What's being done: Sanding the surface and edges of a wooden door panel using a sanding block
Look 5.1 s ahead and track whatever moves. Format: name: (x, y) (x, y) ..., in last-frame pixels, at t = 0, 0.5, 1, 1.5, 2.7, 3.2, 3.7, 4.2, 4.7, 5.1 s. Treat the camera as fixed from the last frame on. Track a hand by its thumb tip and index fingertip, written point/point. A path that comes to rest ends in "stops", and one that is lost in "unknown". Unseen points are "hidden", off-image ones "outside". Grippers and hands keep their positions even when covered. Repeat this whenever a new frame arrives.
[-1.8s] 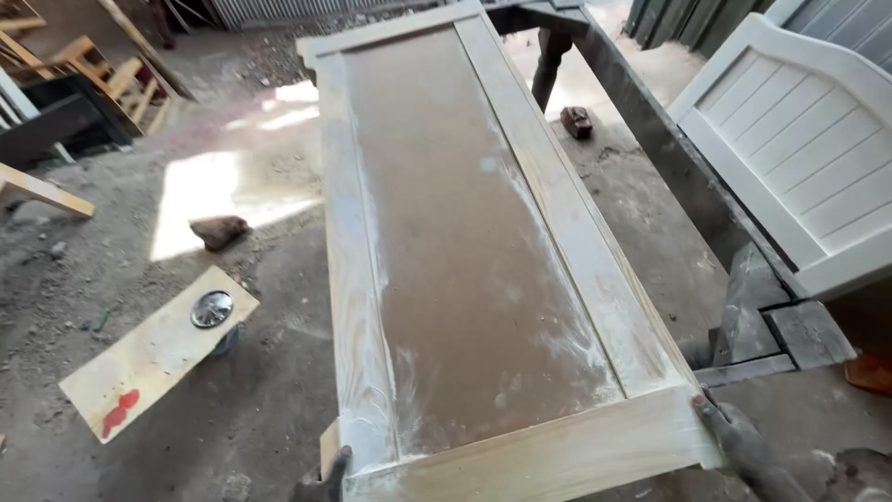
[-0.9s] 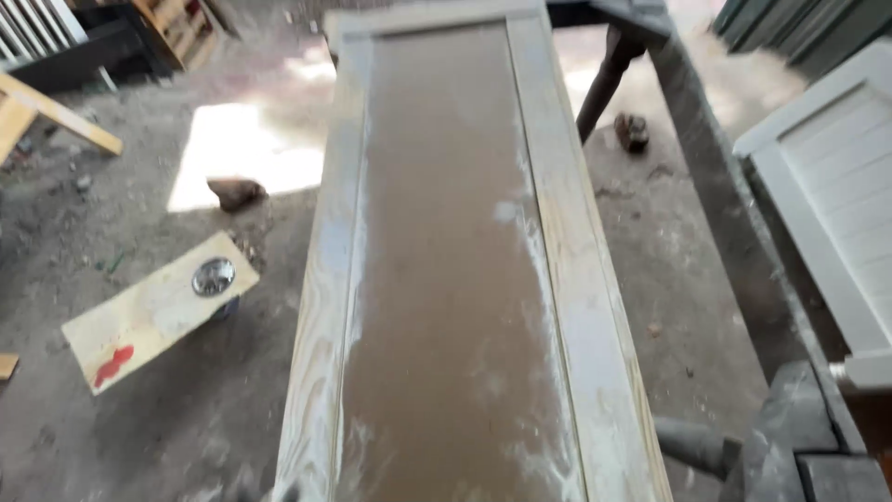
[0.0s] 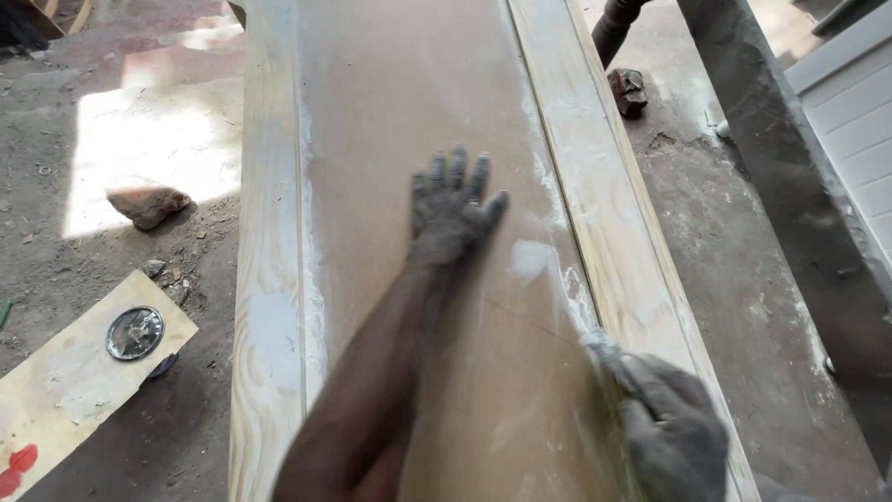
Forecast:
folded sandpaper sanding block: (608, 363) (525, 308) (503, 259) (508, 302) (522, 280) (519, 277) (514, 285) (513, 309) (549, 344) (533, 298)
left hand: (504, 198)/(483, 157) (433, 213)/(402, 173) (436, 206)/(400, 174) (428, 210)/(395, 171) (436, 214)/(400, 176) (423, 213)/(393, 180) (422, 218)/(394, 185) (445, 244)/(432, 210) (528, 354)/(557, 310) (527, 327)/(528, 291)
right hand: (627, 390)/(630, 354) (538, 348)/(521, 291) (502, 276)/(516, 242) (499, 305)/(513, 258) (518, 290)/(523, 248) (521, 296)/(523, 253) (517, 298)/(513, 258) (515, 315)/(510, 307) (609, 314)/(611, 281) (603, 229)/(659, 202)

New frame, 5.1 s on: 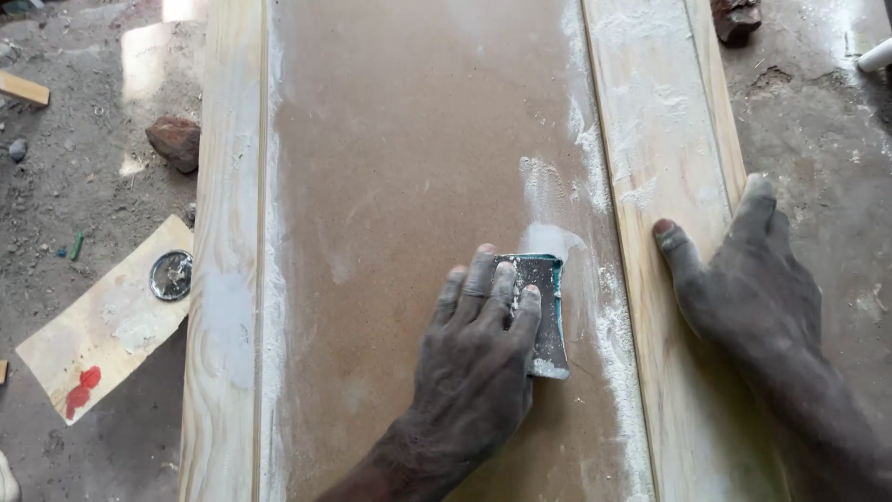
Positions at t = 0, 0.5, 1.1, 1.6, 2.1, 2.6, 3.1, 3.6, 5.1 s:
folded sandpaper sanding block: (541, 310) (555, 259) (564, 266) (564, 265) (557, 296) (562, 245) (573, 304) (577, 310) (591, 269)
left hand: (527, 349)/(535, 299) (586, 306)/(550, 236) (589, 304)/(552, 233) (592, 301)/(554, 235) (578, 323)/(552, 259) (578, 276)/(552, 219) (583, 320)/(561, 245) (597, 331)/(567, 266) (590, 315)/(584, 240)
right hand: (660, 217)/(761, 177) (655, 129)/(745, 119) (655, 171)/(724, 157) (665, 153)/(701, 98) (675, 145)/(692, 184) (681, 144)/(705, 203) (683, 144)/(696, 196) (686, 146)/(702, 193) (691, 128)/(709, 194)

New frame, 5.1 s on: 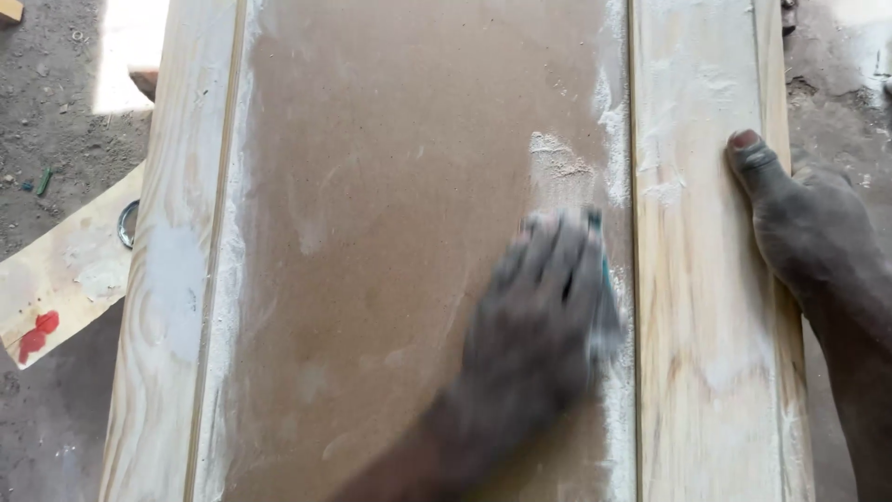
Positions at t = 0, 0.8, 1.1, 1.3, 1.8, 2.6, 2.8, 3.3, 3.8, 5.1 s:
folded sandpaper sanding block: (599, 279) (594, 247) (592, 277) (592, 362) (585, 270) (569, 264) (565, 310) (583, 259) (588, 365) (606, 250)
left hand: (592, 331)/(595, 245) (611, 300)/(593, 220) (614, 320)/(588, 243) (599, 383)/(598, 303) (604, 307)/(570, 227) (590, 311)/(563, 222) (569, 349)/(561, 259) (601, 324)/(582, 227) (576, 392)/(588, 303) (622, 301)/(596, 218)
right hand: (732, 128)/(738, 207) (738, 137)/(731, 186) (738, 137)/(731, 195) (739, 134)/(729, 205) (738, 138)/(730, 211) (739, 139)/(744, 193) (741, 136)/(751, 196) (737, 139)/(750, 197) (745, 141)/(741, 190) (745, 134)/(742, 213)

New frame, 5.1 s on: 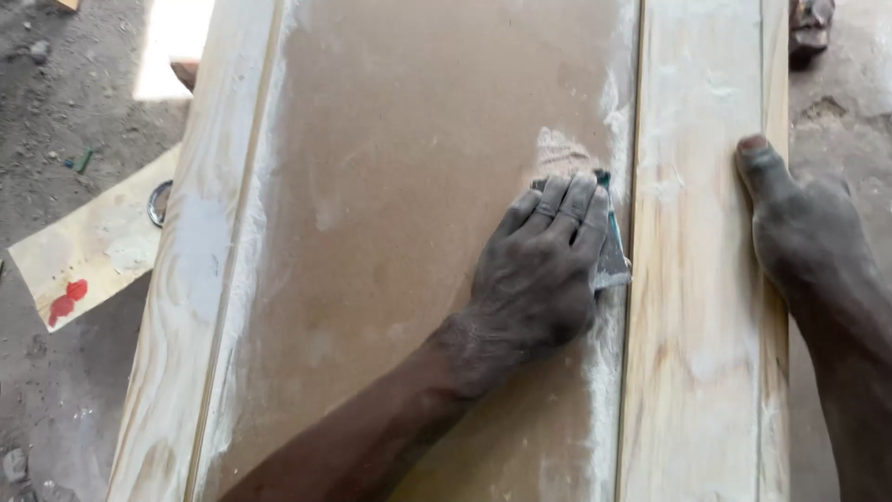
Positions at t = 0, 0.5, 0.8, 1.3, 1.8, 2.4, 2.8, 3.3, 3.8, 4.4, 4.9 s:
folded sandpaper sanding block: (606, 234) (585, 257) (580, 187) (574, 299) (572, 388) (731, 429) (623, 314) (542, 252) (542, 239) (542, 273) (533, 223)
left hand: (618, 285)/(599, 202) (590, 304)/(593, 213) (578, 242)/(579, 164) (558, 304)/(573, 228) (555, 426)/(581, 341) (622, 420)/(620, 373) (484, 150)/(472, 86) (458, 123)/(437, 60) (462, 121)/(436, 56) (461, 128)/(436, 61) (462, 129)/(437, 63)
right hand: (753, 131)/(747, 211) (753, 133)/(746, 211) (759, 137)/(742, 217) (758, 134)/(745, 201) (769, 143)/(769, 159) (793, 474)/(744, 423) (637, 383)/(637, 279) (520, 297)/(546, 228) (523, 279)/(549, 214) (517, 306)/(541, 246) (502, 276)/(538, 214)

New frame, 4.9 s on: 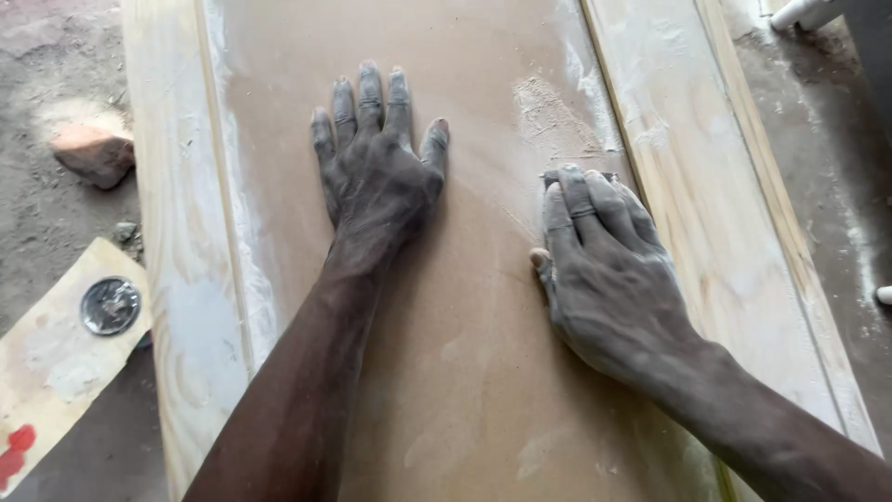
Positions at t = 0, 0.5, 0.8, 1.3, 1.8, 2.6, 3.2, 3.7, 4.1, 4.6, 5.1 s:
folded sandpaper sanding block: (552, 202) (554, 249) (551, 258) (535, 210) (552, 240) (550, 261) (546, 198) (558, 265) (557, 257) (540, 201) (552, 263)
right hand: (539, 262)/(553, 193) (539, 293)/(563, 212) (540, 287)/(557, 206) (536, 256)/(539, 180) (540, 271)/(547, 196) (559, 293)/(549, 214) (538, 242)/(540, 188) (554, 296)/(554, 221) (561, 288)/(553, 220) (571, 243)/(545, 178) (590, 299)/(553, 226)

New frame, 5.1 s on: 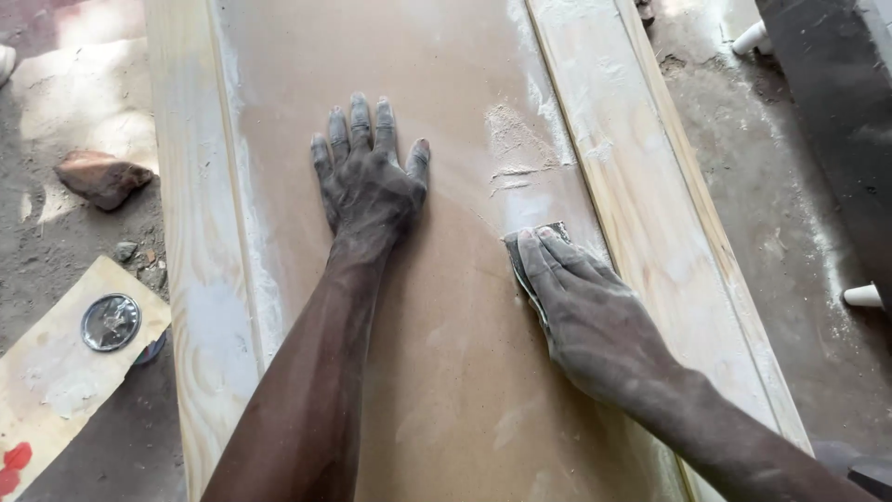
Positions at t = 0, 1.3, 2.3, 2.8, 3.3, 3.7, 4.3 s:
folded sandpaper sanding block: (521, 262) (501, 221) outside outside outside outside outside
left hand: (427, 146)/(386, 99) (429, 146)/(386, 100) (429, 140)/(385, 102) (453, 221)/(402, 173) outside/(544, 454) outside outside
right hand: (552, 291)/(521, 231) (526, 259)/(504, 204) unknown

